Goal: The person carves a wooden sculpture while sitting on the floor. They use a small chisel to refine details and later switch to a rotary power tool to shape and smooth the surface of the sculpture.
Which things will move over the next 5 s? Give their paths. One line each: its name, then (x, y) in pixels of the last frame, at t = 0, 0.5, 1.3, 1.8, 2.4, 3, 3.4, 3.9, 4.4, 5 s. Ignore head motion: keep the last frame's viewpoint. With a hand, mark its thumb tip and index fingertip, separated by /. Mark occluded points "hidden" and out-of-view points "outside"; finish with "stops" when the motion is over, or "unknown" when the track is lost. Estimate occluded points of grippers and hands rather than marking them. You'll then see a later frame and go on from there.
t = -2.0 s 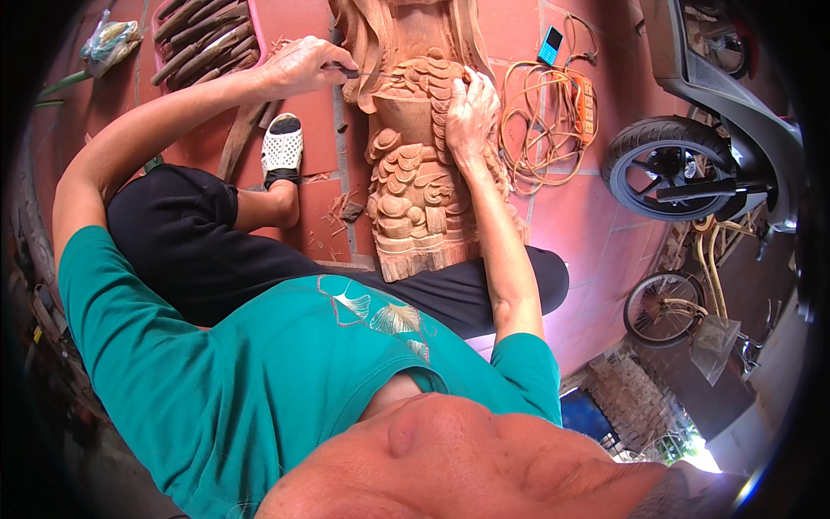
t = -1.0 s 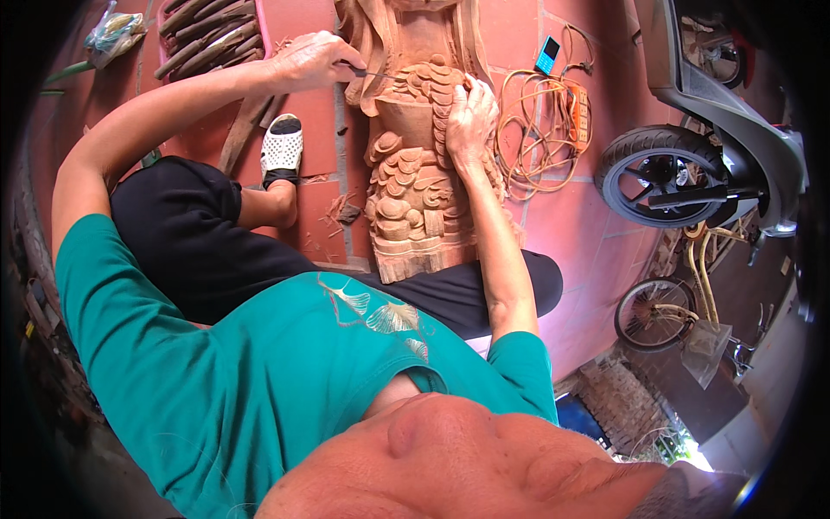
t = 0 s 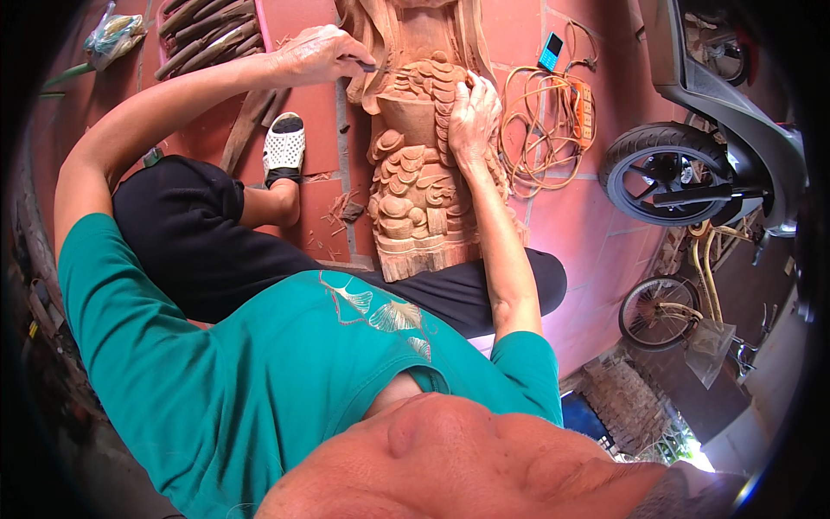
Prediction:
small thin chisel with dark handle: (370, 67) (363, 65) (365, 71) (365, 83) (379, 62) (369, 75) (369, 75) (386, 72) (364, 70) (364, 71)
left hand: (358, 73)/(366, 63) (351, 69)/(358, 58) (355, 74)/(360, 63) (359, 89)/(360, 85) (365, 68)/(366, 57) (361, 80)/(361, 72) (362, 78)/(359, 71) (374, 76)/(378, 68) (352, 71)/(358, 62) (355, 75)/(353, 65)

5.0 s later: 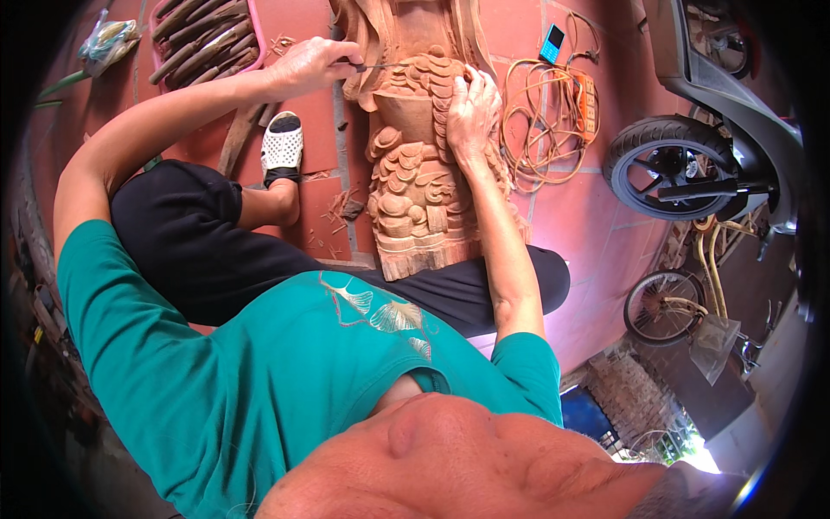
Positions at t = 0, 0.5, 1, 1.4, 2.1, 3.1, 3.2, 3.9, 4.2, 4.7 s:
small thin chisel with dark handle: (361, 67) (371, 62) (360, 65) (367, 71) (370, 49) (375, 52) (379, 52) (387, 51) (387, 56) (395, 38)
left hand: (352, 71)/(350, 62) (360, 65)/(366, 54) (352, 68)/(354, 57) (363, 72)/(360, 72) (357, 50)/(362, 41) (364, 59)/(370, 50) (369, 54)/(374, 45) (378, 47)/(379, 43) (380, 57)/(380, 51) (383, 42)/(391, 31)

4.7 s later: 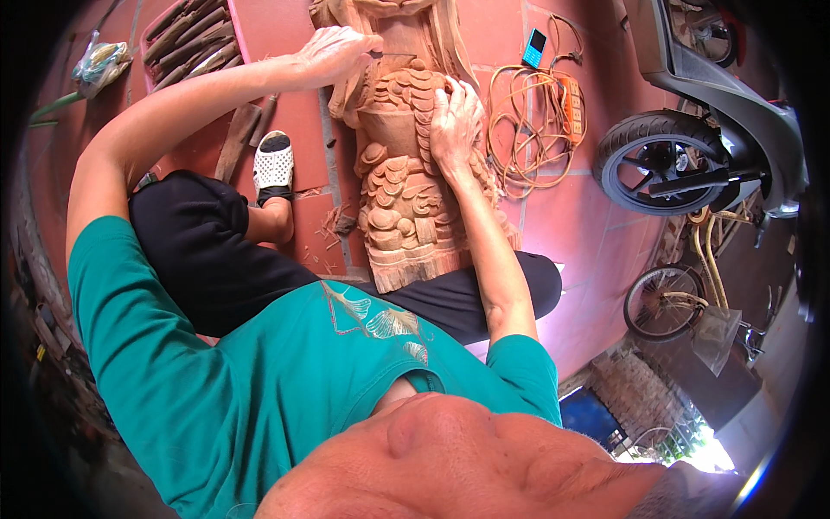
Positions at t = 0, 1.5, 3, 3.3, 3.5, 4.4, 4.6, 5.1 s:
small thin chisel with dark handle: (377, 54) (378, 55) (354, 70) (360, 69) (356, 71) (376, 74) stops
left hand: (366, 59)/(373, 48) (359, 55)/(364, 49) (338, 69)/(352, 59) (345, 74)/(357, 62) (345, 68)/(355, 59) (364, 78)/(377, 66) (361, 71)/(373, 58) (363, 73)/(371, 63)

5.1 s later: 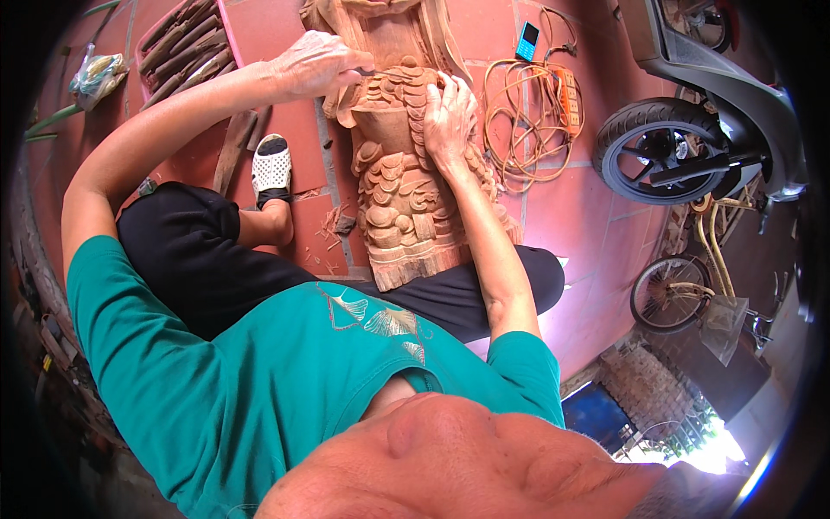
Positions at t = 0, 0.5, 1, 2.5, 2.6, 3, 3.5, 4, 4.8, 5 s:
small thin chisel with dark handle: (367, 71) (381, 73) (361, 66) (314, 106) (313, 109) (268, 85) (264, 202) (266, 280) (312, 196) (321, 186)
left hand: (353, 72)/(361, 62) (357, 79)/(384, 63) (339, 68)/(359, 54) (299, 110)/(299, 99) (299, 113)/(298, 103) (262, 95)/(266, 83) (251, 213)/(256, 202) (256, 294)/(257, 280) (302, 208)/(310, 200) (316, 194)/(319, 176)

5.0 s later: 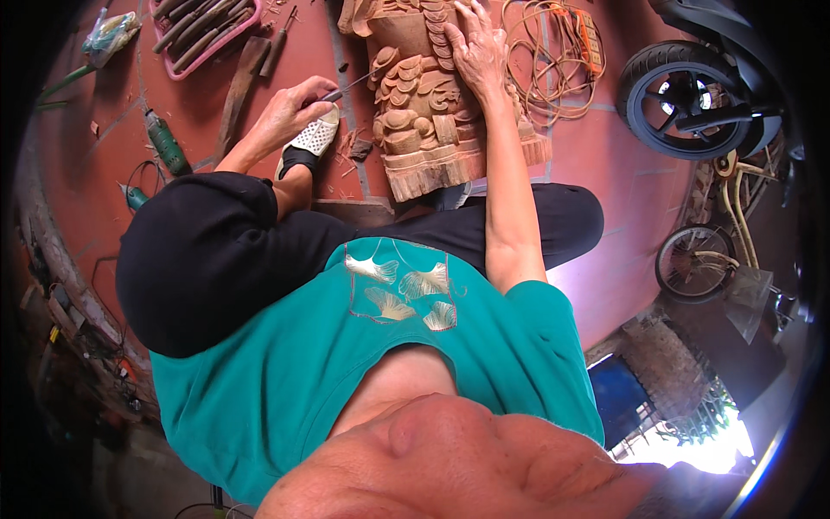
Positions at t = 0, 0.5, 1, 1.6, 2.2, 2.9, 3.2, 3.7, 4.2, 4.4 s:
small thin chisel with dark handle: (335, 95) (346, 99) (347, 93) (365, 77) (366, 78) (330, 78) (279, 76) hidden hidden hidden
left hand: (330, 102)/(333, 86) (339, 109)/(346, 93) (340, 103)/(347, 86) (343, 90)/(357, 73) (353, 95)/(362, 76) (326, 89)/(328, 78) (281, 88)/(276, 78) (228, 55)/(226, 43) (209, 41)/(209, 29) (213, 39)/(214, 27)

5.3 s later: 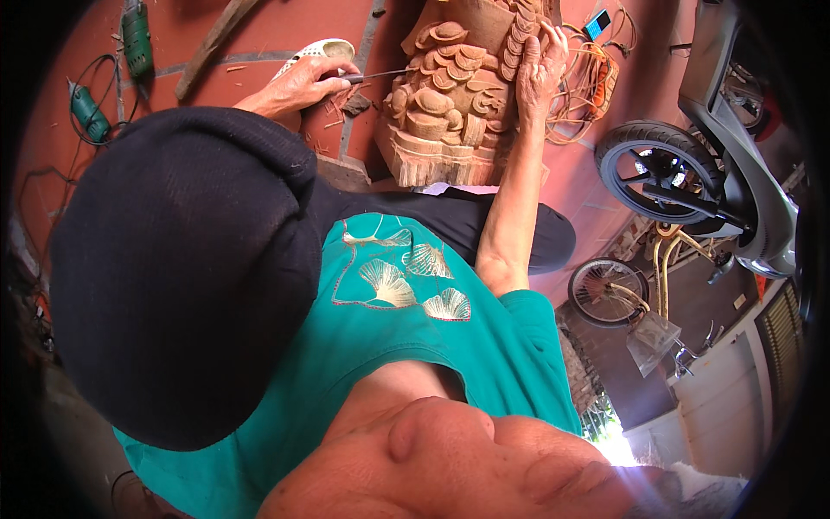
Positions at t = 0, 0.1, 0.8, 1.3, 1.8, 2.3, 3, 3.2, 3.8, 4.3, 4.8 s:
small thin chisel with dark handle: (357, 78) (361, 75) (365, 71) (368, 81) (370, 59) (377, 62) (375, 62) (377, 58) (381, 54) (381, 35) outside
left hand: (346, 81)/(354, 73) (352, 80)/(359, 70) (353, 75)/(363, 64) (358, 83)/(371, 80) (361, 62)/(369, 53) (365, 63)/(374, 60) (366, 63)/(373, 58) (371, 58)/(378, 51) (375, 56)/(383, 47) (370, 41)/(380, 37) outside

